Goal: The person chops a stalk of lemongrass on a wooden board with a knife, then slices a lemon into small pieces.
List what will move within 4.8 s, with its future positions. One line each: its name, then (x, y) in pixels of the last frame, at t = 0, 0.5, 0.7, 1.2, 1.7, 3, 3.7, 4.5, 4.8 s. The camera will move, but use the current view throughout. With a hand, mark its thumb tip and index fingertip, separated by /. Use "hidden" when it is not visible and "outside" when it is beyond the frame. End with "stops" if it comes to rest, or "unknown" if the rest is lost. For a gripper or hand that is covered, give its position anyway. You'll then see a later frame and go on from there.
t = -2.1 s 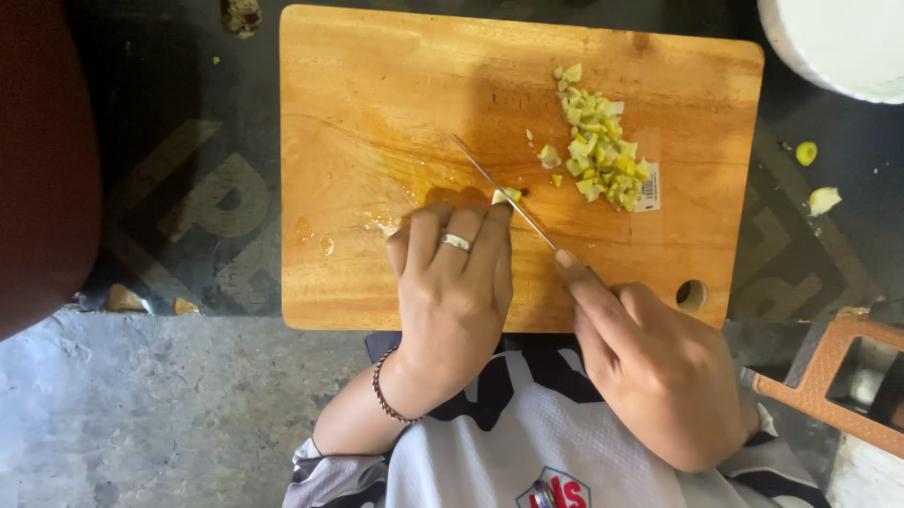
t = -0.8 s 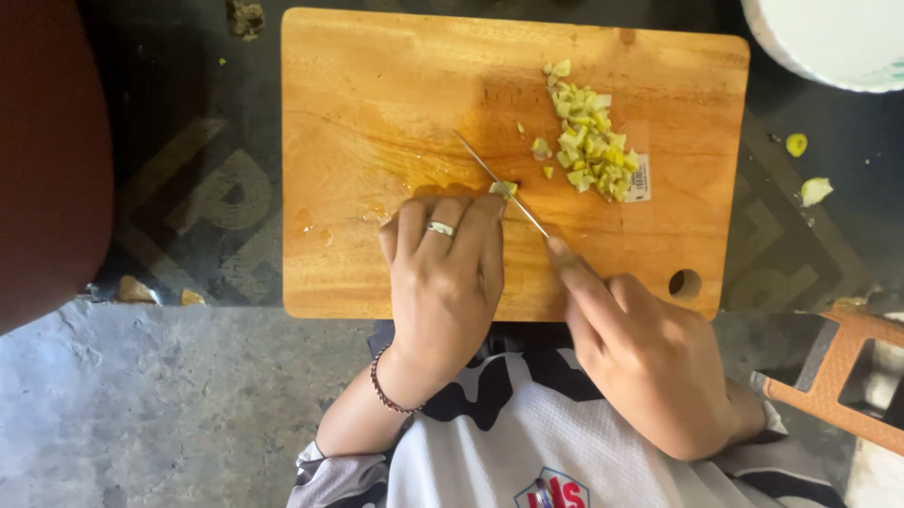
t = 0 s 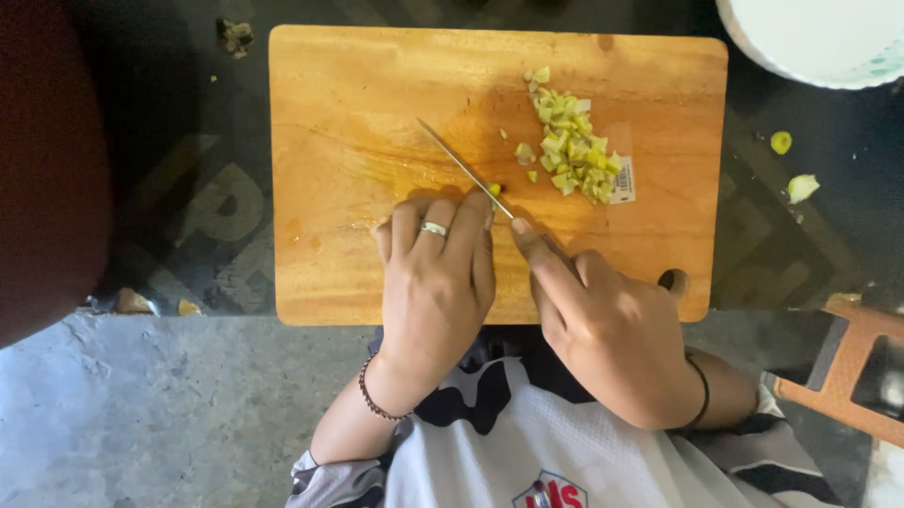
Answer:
kitchen knife with brown handle: (508, 213) (507, 194) (495, 184) (588, 211) (554, 244) (492, 214) (542, 270) (561, 235) (540, 250)
small yellow-green lemon piece: (492, 199) (501, 206) (496, 207) (491, 223) (490, 217) (493, 221) (489, 226) stops
left hand: (482, 232)/(484, 192) (494, 236)/(490, 195) (493, 232)/(482, 199) (500, 230)/(488, 216) (492, 227)/(475, 216) (484, 239)/(483, 222) (489, 242)/(481, 221) (477, 241)/(477, 214) (477, 238)/(470, 226)
right hand: (547, 271)/(519, 230) (547, 260)/(526, 209) (532, 245)/(513, 196) (610, 269)/(613, 219) (579, 294)/(569, 248) (531, 276)/(509, 223) (577, 327)/(560, 282) (580, 281)/(599, 219) (566, 304)/(571, 254)

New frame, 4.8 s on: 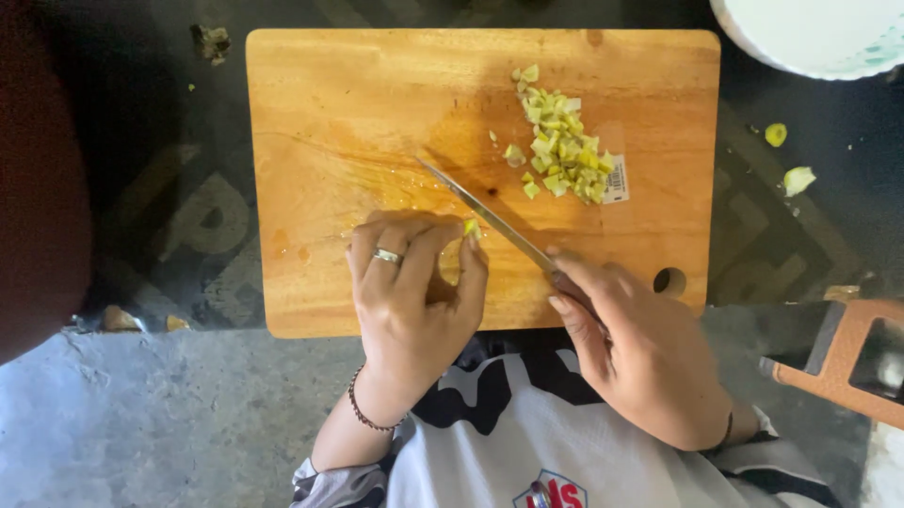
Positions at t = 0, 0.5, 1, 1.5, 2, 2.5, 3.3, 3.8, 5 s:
kitchen knife with brown handle: (528, 250) (511, 256) (468, 237) (465, 226) (514, 264) (533, 270) (528, 267) (515, 273) (501, 254)
left hand: (463, 240)/(455, 228) (463, 240)/(456, 234) (467, 251)/(453, 236) (464, 248)/(453, 233) (464, 238)/(452, 229) (456, 236)/(449, 233) (474, 246)/(468, 241) stops
right hand: (556, 303)/(559, 252) (546, 317)/(528, 273) (515, 291)/(476, 249) (509, 282)/(473, 237) (555, 322)/(524, 279) (572, 319)/(548, 281) (561, 327)/(552, 280) (557, 330)/(532, 288) (548, 311)/(518, 269)

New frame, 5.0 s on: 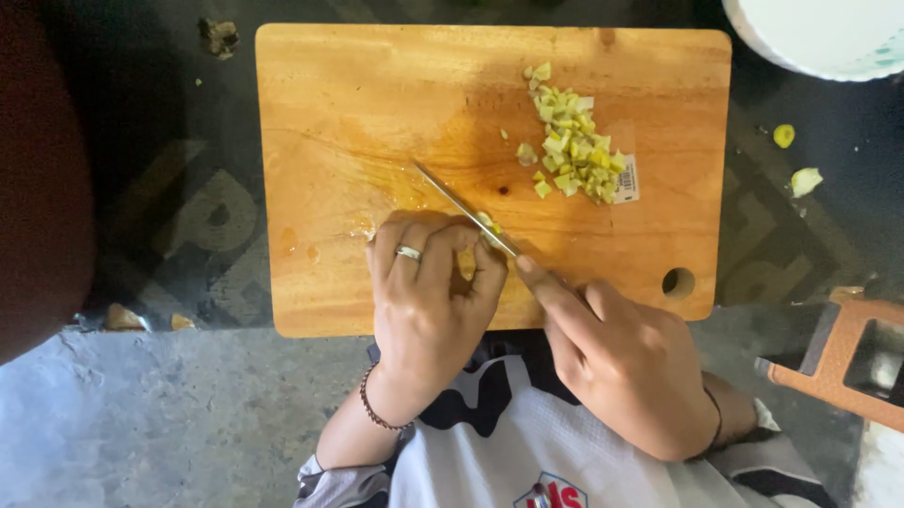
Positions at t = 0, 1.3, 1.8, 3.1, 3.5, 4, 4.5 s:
kitchen knife with brown handle: (508, 250) (538, 260) (502, 246) (573, 232) (604, 235) (567, 249) (563, 252)
small yellow-green lemon piece: (489, 234) (492, 234) hidden (482, 272) (483, 263) (482, 251) (481, 239)
left hand: (479, 242)/(471, 236) (491, 243)/(482, 225) (493, 252)/(478, 231) (488, 274)/(480, 248) (480, 269)/(480, 247) (465, 253)/(474, 246) (472, 249)/(473, 235)
right hand: (555, 308)/(525, 265) (565, 317)/(554, 269) (548, 312)/(519, 265) (595, 287)/(596, 235) (622, 284)/(625, 235) (592, 300)/(592, 252) (588, 302)/(587, 252)

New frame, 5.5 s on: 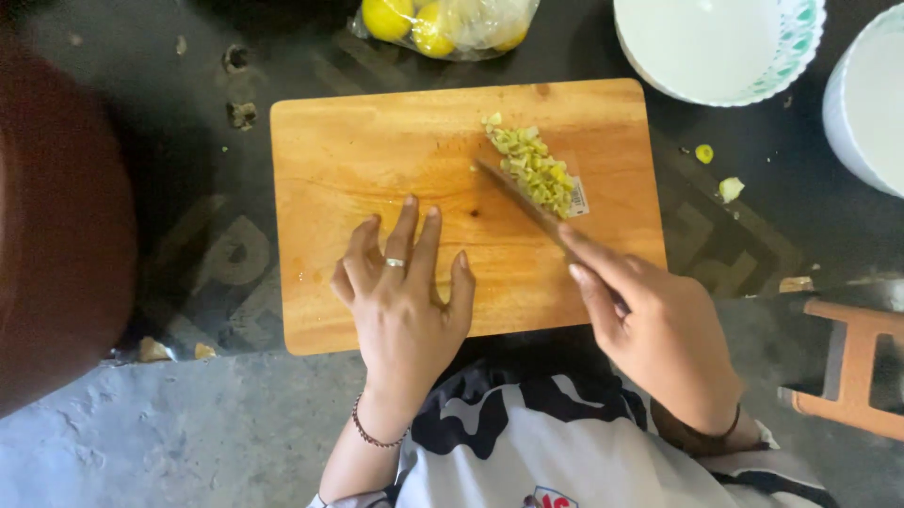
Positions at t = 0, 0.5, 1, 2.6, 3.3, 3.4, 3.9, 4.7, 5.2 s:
kitchen knife with brown handle: (552, 230) (564, 231) (551, 223) (554, 171) (516, 239) (466, 234) (575, 215) (579, 219) (542, 232)
pile of chopped yellow-green pieces: (534, 167) (576, 147) (576, 147) (576, 147) (576, 147) (576, 147) (540, 139) (542, 122) (521, 156)
clear plastic bag of lemons: (445, 23) (445, 23) outside hidden (408, 22) stops
round yellow lemon: hidden hidden hidden hidden (311, 202) (306, 194) (441, 221) (445, 228) (448, 249)
left hand: (455, 258)/(430, 216) (457, 257)/(438, 245) outside unknown
right hand: (575, 272)/(566, 229) (585, 273)/(579, 227) (575, 264)/(579, 217) (562, 211)/(576, 159) (545, 274)/(536, 224) (509, 276)/(494, 220) (596, 262)/(600, 215) (589, 272)/(602, 234) (564, 272)/(568, 236)

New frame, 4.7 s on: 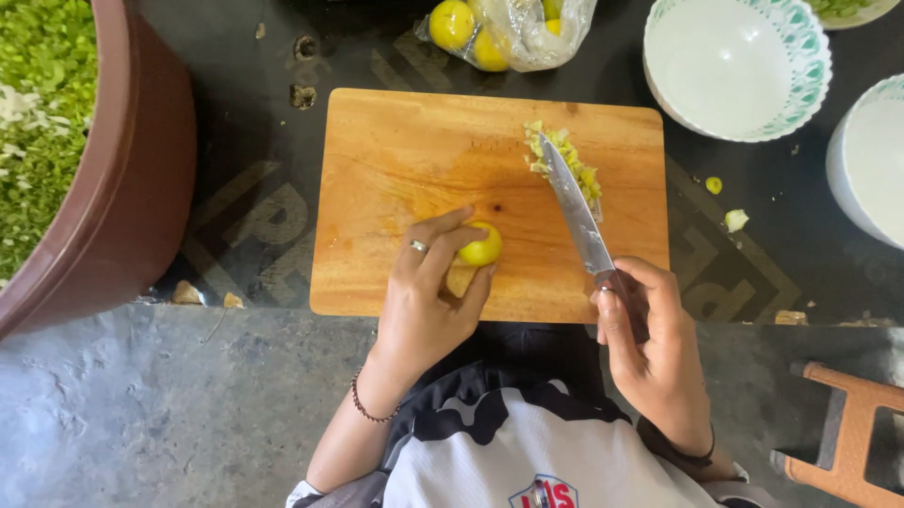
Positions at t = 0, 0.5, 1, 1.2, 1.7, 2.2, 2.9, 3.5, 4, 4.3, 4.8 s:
kitchen knife with brown handle: (595, 251) (562, 258) (520, 283) (512, 276) (507, 289) (503, 287) (536, 285) (530, 301) (524, 316) (525, 321) (524, 309)
pile of chopped yellow-green pieces: (568, 167) (543, 198) stops
round yellow lemon: (479, 244) (479, 263) (479, 260) (479, 260) (478, 258) (481, 259) (487, 287) (488, 283) (485, 272) stops
left hand: (486, 270)/(480, 234) (494, 286)/(488, 246) (490, 281)/(471, 243) (490, 279)/(466, 241) (486, 281)/(464, 247) (489, 282)/(471, 250) (511, 301)/(474, 260) (504, 304)/(468, 269) (502, 294)/(469, 261) stops
right hand: (601, 299)/(614, 266) (579, 296)/(585, 264) (536, 327)/(547, 298) (531, 321)/(537, 290) (527, 330)/(557, 322) (528, 322)/(551, 318) (552, 323)/(577, 315) (539, 340)/(567, 336) (538, 355)/(566, 348) (538, 358)/(569, 351) (535, 344)/(560, 338)

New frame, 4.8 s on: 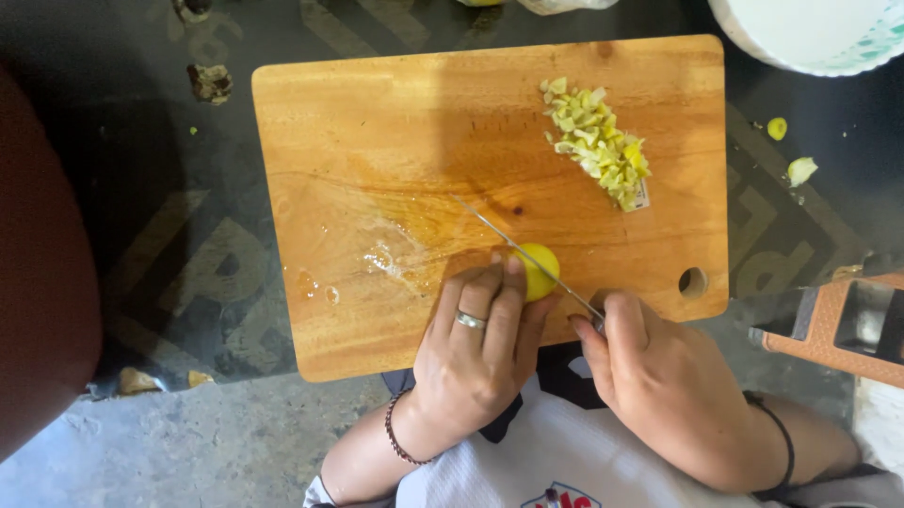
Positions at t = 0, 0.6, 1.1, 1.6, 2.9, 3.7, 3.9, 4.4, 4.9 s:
kitchen knife with brown handle: (565, 288) (569, 293) (558, 287) (553, 281) (573, 290) (529, 265) (538, 269) (587, 305) (542, 271)
round yellow lemon: (533, 271) (531, 272) (528, 270) (526, 266) (526, 268) (534, 278) (512, 293) (512, 290) (527, 314)
left hand: (546, 295)/(516, 263) (541, 291)/(512, 270) (541, 289)/(507, 271) (541, 283)/(506, 267) (531, 290)/(512, 275) (540, 295)/(523, 283) (520, 303)/(501, 287) (527, 291)/(497, 281) (544, 311)/(521, 323)
right hand: (579, 333)/(613, 329) (585, 338)/(622, 330) (611, 332)/(623, 313) (643, 329)/(627, 300) (622, 332)/(637, 319) (595, 308)/(591, 276) (587, 313)/(585, 273) (605, 342)/(649, 331) (587, 311)/(610, 300)

